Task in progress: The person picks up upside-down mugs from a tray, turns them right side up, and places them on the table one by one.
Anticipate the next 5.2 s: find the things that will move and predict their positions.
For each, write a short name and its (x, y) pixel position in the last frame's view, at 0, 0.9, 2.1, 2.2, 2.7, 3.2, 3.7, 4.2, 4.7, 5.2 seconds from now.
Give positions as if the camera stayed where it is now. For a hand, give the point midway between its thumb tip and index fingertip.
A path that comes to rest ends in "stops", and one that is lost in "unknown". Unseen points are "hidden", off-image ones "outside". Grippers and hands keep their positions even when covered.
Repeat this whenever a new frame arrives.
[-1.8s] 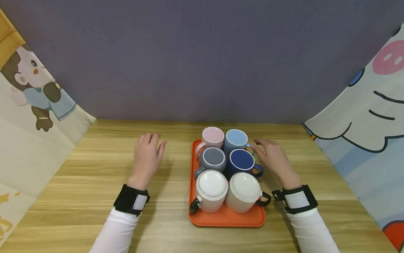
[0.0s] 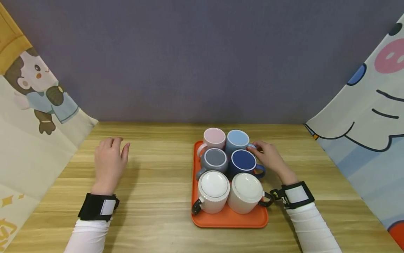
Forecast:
light blue mug: (237, 141) (237, 140) (249, 124) (250, 123) (253, 115) (254, 113) (255, 108) (247, 109) (236, 110) (227, 109)
left hand: (124, 143) (123, 143) (147, 135) (149, 135) (159, 131) (170, 130) (182, 129) (192, 129) (204, 130) (213, 130)
right hand: (251, 149) (251, 147) (267, 129) (268, 128) (273, 122) (275, 121) (276, 118) (267, 118) (256, 118) (247, 117)

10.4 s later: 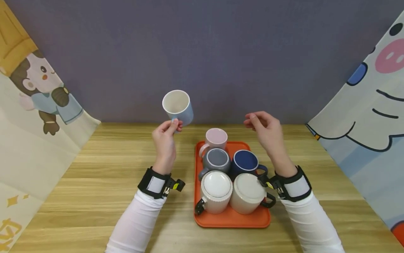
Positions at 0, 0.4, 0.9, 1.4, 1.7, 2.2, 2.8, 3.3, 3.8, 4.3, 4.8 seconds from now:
light blue mug: (178, 108) (170, 110) (162, 113) (156, 118) (153, 120) (151, 121) (145, 124) (146, 124) (148, 125) stops
left hand: (179, 120) (171, 121) (162, 123) (155, 126) (153, 127) (149, 127) (144, 129) (145, 129) (147, 130) (149, 130) (151, 131)
right hand: (251, 115) (270, 117) (274, 122) (276, 127) (279, 130) (283, 136) (288, 143) (292, 143) (294, 146) stops

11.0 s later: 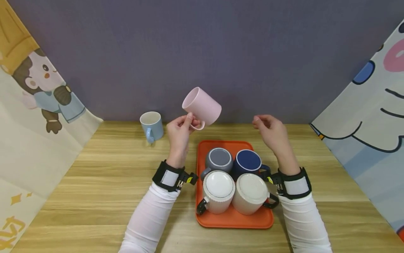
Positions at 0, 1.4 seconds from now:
pink mug: (202, 106) (214, 100)
left hand: (195, 115) (207, 111)
right hand: (258, 117) (224, 123)

